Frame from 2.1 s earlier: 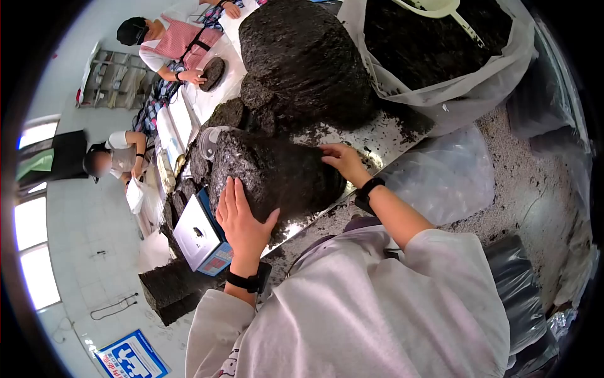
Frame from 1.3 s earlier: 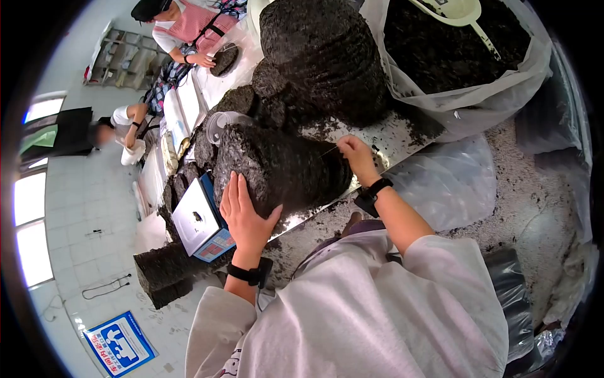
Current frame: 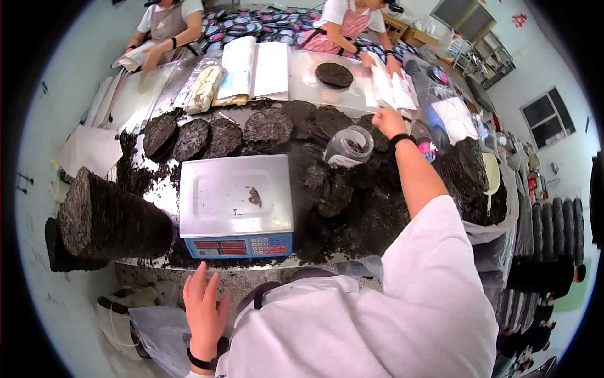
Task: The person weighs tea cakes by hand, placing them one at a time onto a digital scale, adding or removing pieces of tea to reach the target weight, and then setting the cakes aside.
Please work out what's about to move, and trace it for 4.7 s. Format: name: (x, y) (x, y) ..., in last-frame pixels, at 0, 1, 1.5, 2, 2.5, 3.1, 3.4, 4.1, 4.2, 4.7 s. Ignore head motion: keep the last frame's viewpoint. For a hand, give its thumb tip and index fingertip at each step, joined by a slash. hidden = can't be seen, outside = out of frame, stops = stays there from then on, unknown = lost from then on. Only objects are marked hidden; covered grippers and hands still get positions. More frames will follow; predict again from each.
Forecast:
round dark tea cake: (438, 210) (438, 210) (442, 203) (375, 157) (223, 167) (217, 179) (206, 166) (206, 186) (201, 185) (196, 199)
left hand: (223, 297)/(215, 274) (214, 250)/(218, 229) (212, 246)/(218, 225) (281, 187)/(305, 184) (203, 192)/(212, 179) (206, 197)/(215, 186) (190, 188)/(195, 177) (206, 224)/(203, 202) (202, 223)/(196, 201) (98, 241)/(70, 214)
right hand: (374, 119)/(377, 120) (452, 215)/(474, 181) (434, 225)/(444, 209) (379, 196)/(379, 174) (248, 205)/(244, 189) (232, 210)/(232, 207) (324, 137)/(321, 139) (254, 209)/(248, 207) (238, 205)/(231, 198) (314, 205)/(318, 195)

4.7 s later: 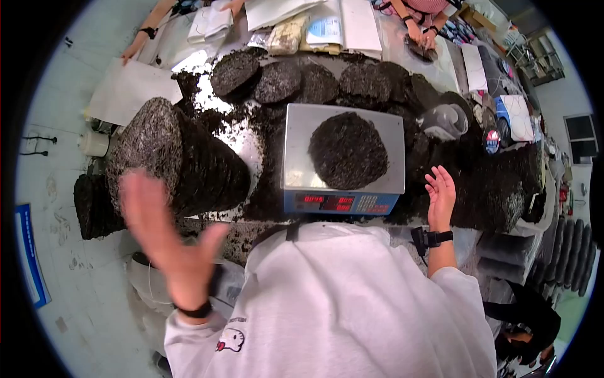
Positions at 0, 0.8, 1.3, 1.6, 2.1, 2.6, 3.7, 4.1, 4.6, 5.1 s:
round dark tea cake: (348, 151) (348, 151) (351, 152) (353, 148) (373, 138) (364, 165) (364, 165) (364, 165) hidden hidden
round dark tea cake: (146, 151) (146, 151) (146, 151) (146, 151) (146, 151) (151, 146) (240, 102) (376, 120) (360, 148) (360, 148)
left hand: (220, 208)/(165, 166) (161, 206)/(141, 153) (355, 172)/(346, 134) (355, 174)/(347, 135) (358, 167)/(354, 122) (170, 175)/(155, 143) (173, 146)/(191, 124) (305, 148)/(301, 115) (340, 155)/(340, 124) (313, 113)/(299, 95)
right hand: (440, 175)/(439, 165) (385, 152)/(383, 142) (352, 116)/(350, 113) (352, 110)/(353, 110) (468, 104)/(467, 101) (418, 137)/(412, 132) (361, 167)/(373, 130) (409, 135)/(406, 120) (449, 163)/(447, 155) (428, 160)/(428, 152)

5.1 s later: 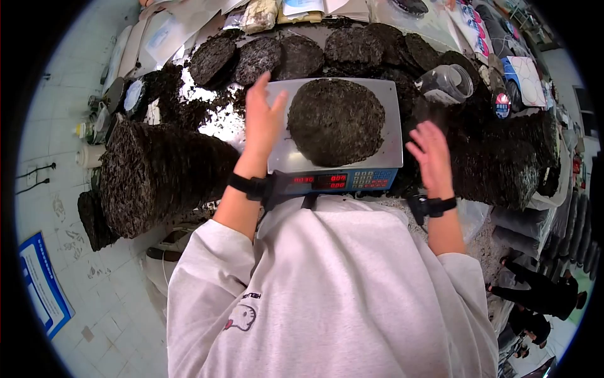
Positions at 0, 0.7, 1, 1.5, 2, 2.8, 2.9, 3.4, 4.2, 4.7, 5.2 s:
round dark tea cake: (336, 123) (335, 119) (336, 122) (334, 125) (324, 37) (331, 45) stops
round dark tea cake: hidden (517, 169) (517, 169) (517, 169) (517, 169) (531, 174) (530, 176) (501, 130) (333, 131) hidden hidden
round dark tea cake: (123, 178) (123, 178) (123, 178) (123, 178) (123, 178) (123, 178) (123, 178) (125, 161) (211, 162) (348, 121) (349, 133)
left hand: (283, 91)/(267, 74) (357, 128)/(355, 99) (357, 127)/(353, 97) (340, 135)/(338, 108) (161, 193)/(106, 171) (155, 193)/(125, 172) (159, 195)/(126, 173) (140, 203)/(120, 168) (204, 221)/(210, 211) (283, 122)/(263, 108) (299, 82)/(274, 35)
right hand: (425, 130)/(425, 120) (361, 103)/(371, 88) (389, 87)/(388, 85) (362, 142)/(359, 133) (358, 41)/(353, 46) (516, 188)/(529, 182) (520, 189)/(530, 181) (509, 167)/(511, 153) (327, 142)/(339, 82) (387, 118)/(403, 104) (469, 109)/(477, 93)

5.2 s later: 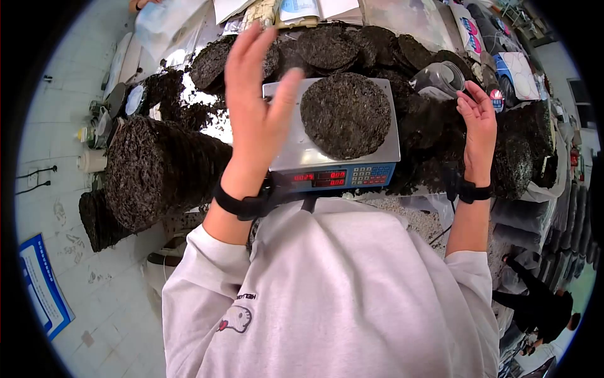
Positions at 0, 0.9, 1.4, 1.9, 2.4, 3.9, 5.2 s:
round dark tea cake: (345, 115) (344, 120) (344, 119) (343, 118) (335, 123) (172, 87) (172, 87)
round dark tea cake: (514, 163) (514, 163) (514, 163) (514, 163) (514, 163) (522, 168) (340, 121)
round dark tea cake: (129, 174) (129, 174) (129, 174) (129, 174) (129, 174) (139, 157) (126, 149)
right hand: (459, 97)/(466, 82) (394, 126)/(387, 115) (348, 161)/(349, 154) (457, 75)/(458, 73) (358, 110)/(369, 96) (506, 172)/(523, 169) (378, 134)/(379, 127)

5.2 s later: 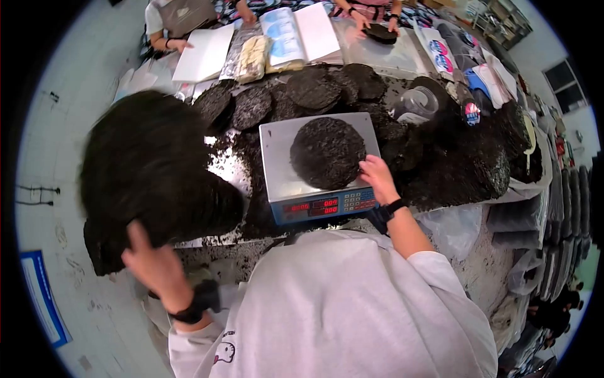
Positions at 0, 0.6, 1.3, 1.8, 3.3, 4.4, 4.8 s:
round dark tea cake: (146, 170) (331, 152) (330, 159) (372, 69) (381, 78) stops
round dark tea cake: (489, 175) (489, 175) (489, 175) (489, 175) (406, 144) (309, 137) (326, 154)
left hand: (151, 240)/(130, 218) (262, 158)/(247, 150) (302, 148)/(292, 135) (209, 170)/(193, 146) (255, 178)/(234, 138) (182, 218)/(133, 186) (155, 218)/(148, 191)
right hand: (362, 161)/(363, 155) (390, 156)/(399, 143) (353, 151)/(357, 141) (391, 76)/(390, 75) (432, 175)/(424, 169) (337, 152)/(337, 141) (377, 158)/(377, 148)

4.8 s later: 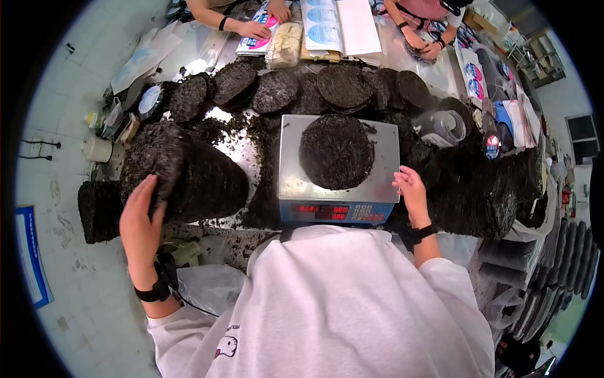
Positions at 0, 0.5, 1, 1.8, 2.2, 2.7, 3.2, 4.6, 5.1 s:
round dark tea cake: (153, 168) (312, 109) (331, 131) (347, 145) (347, 145) (346, 146) (332, 122) (294, 69) (331, 64)
thin dark piece of tea: hidden hidden hidden hidden (424, 155) (464, 152) (358, 145) hidden hidden
left hand: (157, 204)/(153, 174) (270, 128)/(278, 115) (305, 141)/(310, 134) (271, 142)/(248, 128) (355, 144)/(333, 91) (333, 180)/(344, 154) (316, 154)/(323, 125) (200, 185)/(162, 154) (174, 188)/(168, 157)
right hand: (398, 176)/(400, 165) (372, 176)/(374, 168) (378, 166)/(377, 166) (443, 132)/(444, 126) (412, 161)/(414, 139) (457, 148)/(454, 147) (378, 126)/(362, 134) (317, 77)/(317, 74) (404, 120)/(406, 109)

